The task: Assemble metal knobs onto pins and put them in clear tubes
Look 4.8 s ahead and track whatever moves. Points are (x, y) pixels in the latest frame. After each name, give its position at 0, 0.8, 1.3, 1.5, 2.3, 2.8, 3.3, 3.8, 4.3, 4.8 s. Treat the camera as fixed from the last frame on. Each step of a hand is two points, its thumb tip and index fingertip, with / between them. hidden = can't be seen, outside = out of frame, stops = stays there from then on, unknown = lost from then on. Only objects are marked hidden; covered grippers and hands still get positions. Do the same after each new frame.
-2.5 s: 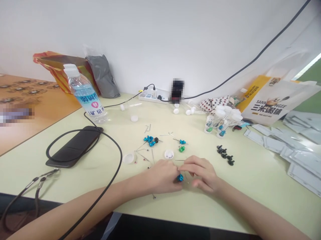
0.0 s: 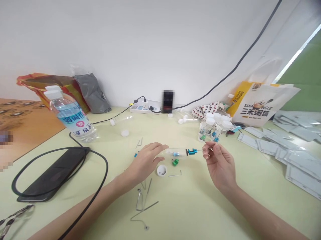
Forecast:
blue knob on a metal pin: (192, 152) (174, 153) (169, 155) (168, 156) (162, 159) (144, 147) (144, 147) (143, 154) (144, 156) (145, 156)
clear plastic tube: (174, 153) (174, 153) (172, 156) (172, 156) (166, 159) (140, 139) (139, 136) (153, 148) (158, 149) (158, 151)
white tube cap: (170, 115) (170, 115) (170, 115) (170, 115) (170, 115) (170, 115) (172, 125) (176, 143) (176, 145) (174, 147)
left hand: (162, 156)/(170, 148) (161, 153)/(168, 146) (165, 158)/(171, 149) (165, 159)/(168, 150) (168, 163)/(172, 155) (146, 141)/(149, 136) (144, 139)/(150, 137) (158, 155)/(160, 144) (158, 154)/(162, 145) (159, 156)/(163, 149)
right hand: (216, 146)/(207, 144) (199, 159)/(190, 154) (196, 163)/(187, 154) (196, 163)/(185, 155) (189, 180)/(181, 159) (170, 125)/(171, 122) (167, 128)/(169, 125) (176, 149)/(178, 136) (177, 149)/(174, 140) (176, 151)/(171, 141)

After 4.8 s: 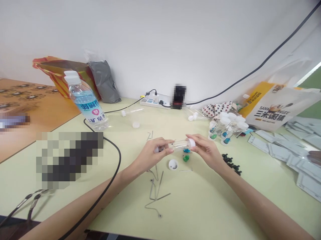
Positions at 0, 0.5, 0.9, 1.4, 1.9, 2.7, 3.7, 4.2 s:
blue knob on a metal pin: (160, 149) (181, 142) (205, 131) hidden hidden (206, 132) (206, 129) (206, 127)
clear plastic tube: (176, 145) (190, 134) (209, 123) hidden hidden (210, 124) (211, 121) (211, 120)
white tube cap: (191, 143) (203, 126) (213, 114) hidden hidden (215, 115) (215, 115) hidden
clear plastic tube: hidden hidden (195, 117) (188, 122) (181, 126) (184, 132) stops
left hand: (174, 150)/(177, 143) (174, 147)/(174, 133) (170, 144)/(172, 138) (160, 134)/(162, 132) (161, 136)/(163, 134) (156, 133)/(158, 131) (159, 137)/(162, 139) (165, 142)/(169, 139)
right hand: (191, 147)/(186, 136) (202, 129)/(199, 120) (213, 114)/(212, 112) (183, 117)/(185, 112) (183, 130)/(185, 126) (186, 139)/(185, 131) (201, 126)/(197, 124) (213, 120)/(212, 112)

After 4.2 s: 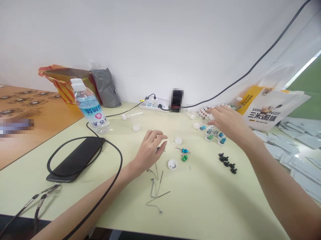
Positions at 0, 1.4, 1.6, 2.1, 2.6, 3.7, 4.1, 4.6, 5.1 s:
blue knob on a metal pin: (203, 128) (166, 163) (167, 160) (168, 165) (168, 164) (202, 150) (213, 145) (215, 144) (216, 145)
clear plastic tube: (207, 121) (177, 155) (179, 155) (181, 160) (179, 159) (184, 160) (217, 137) (221, 137) (221, 137)
white tube cap: hidden hidden (206, 158) (209, 156) (204, 151) (197, 154) (224, 129) (228, 128) (228, 128)
small silver hex key: (185, 170) (183, 170) (194, 158) (196, 154) hidden hidden hidden hidden hidden
left hand: (164, 143)/(168, 140) (180, 161)/(174, 154) (178, 161)/(174, 152) (184, 167)/(178, 159) (181, 165)/(178, 158) (184, 169)/(181, 160) (172, 150)/(172, 144) (164, 145)/(166, 147) (164, 145)/(165, 147)
right hand: (209, 121)/(208, 114) (194, 171)/(190, 175) (198, 158)/(197, 160) (199, 157)/(197, 153) (200, 157)/(195, 141) (193, 160)/(188, 143) (221, 134)/(225, 126) (223, 133)/(229, 125) (190, 153)/(185, 150)

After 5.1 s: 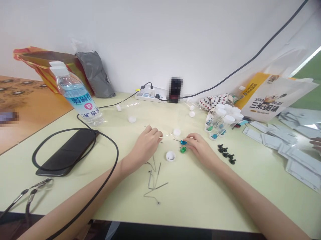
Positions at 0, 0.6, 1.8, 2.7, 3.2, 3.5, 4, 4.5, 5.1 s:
bent metal pin: hidden hidden hidden hidden (204, 165) (204, 165) (199, 167) (194, 162) (184, 149)
left hand: (162, 138)/(162, 139) (175, 161)/(171, 155) (180, 165)/(177, 154) (182, 169)/(183, 156) (176, 154)/(175, 160) (177, 157)/(174, 163) (182, 171)/(182, 158) (174, 147)/(172, 148) (164, 133)/(167, 135)
right hand: (189, 145)/(183, 142) (192, 146)/(191, 147) (192, 144)/(188, 145) (206, 156)/(205, 153) (204, 150)/(202, 154) (207, 148)/(205, 152) (202, 159)/(200, 163) (199, 159)/(200, 163) (187, 148)/(186, 149)

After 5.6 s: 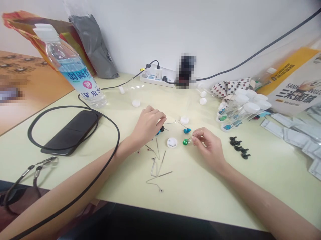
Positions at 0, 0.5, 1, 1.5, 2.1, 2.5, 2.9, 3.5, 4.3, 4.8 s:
white cap holding tiny screws: (172, 143) (172, 143) (172, 143) (172, 143) (173, 142) (173, 142) (178, 150) (185, 160) (183, 152) (183, 154)
small silver hex key: hidden hidden hidden hidden (191, 150) (191, 151) (194, 153) (186, 159) (185, 156) (185, 156)
left hand: (166, 119)/(166, 121) (168, 123)/(167, 122) (166, 121)/(166, 122) (164, 121)/(172, 122) (183, 147)/(186, 153) (179, 153)/(178, 138) (178, 154)/(180, 152) (189, 170)/(191, 160) (188, 163)/(189, 151) (189, 165)/(189, 154)
right hand: (194, 138)/(193, 140) (194, 137)/(193, 141) (201, 133)/(195, 130) (208, 136)/(204, 129) (197, 158)/(194, 156) (198, 155)/(195, 154) (202, 154)/(198, 154) (196, 161)/(191, 162) (194, 159)/(192, 161) (195, 158)/(192, 160)

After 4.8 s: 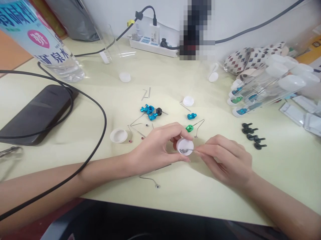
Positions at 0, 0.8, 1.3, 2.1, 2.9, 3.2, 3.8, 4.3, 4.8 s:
small silver hex key: (189, 150) (189, 154) (188, 155) (189, 155) (189, 157) (189, 157) (189, 156) (187, 160) (188, 159)
right hand: (200, 151)/(197, 154) (197, 155)/(194, 158) (198, 156)/(194, 159) (196, 156)/(194, 158) (198, 158)/(195, 160) (197, 160)/(194, 160) (199, 157)/(195, 159) (196, 161)/(193, 161) (197, 160)/(195, 162)

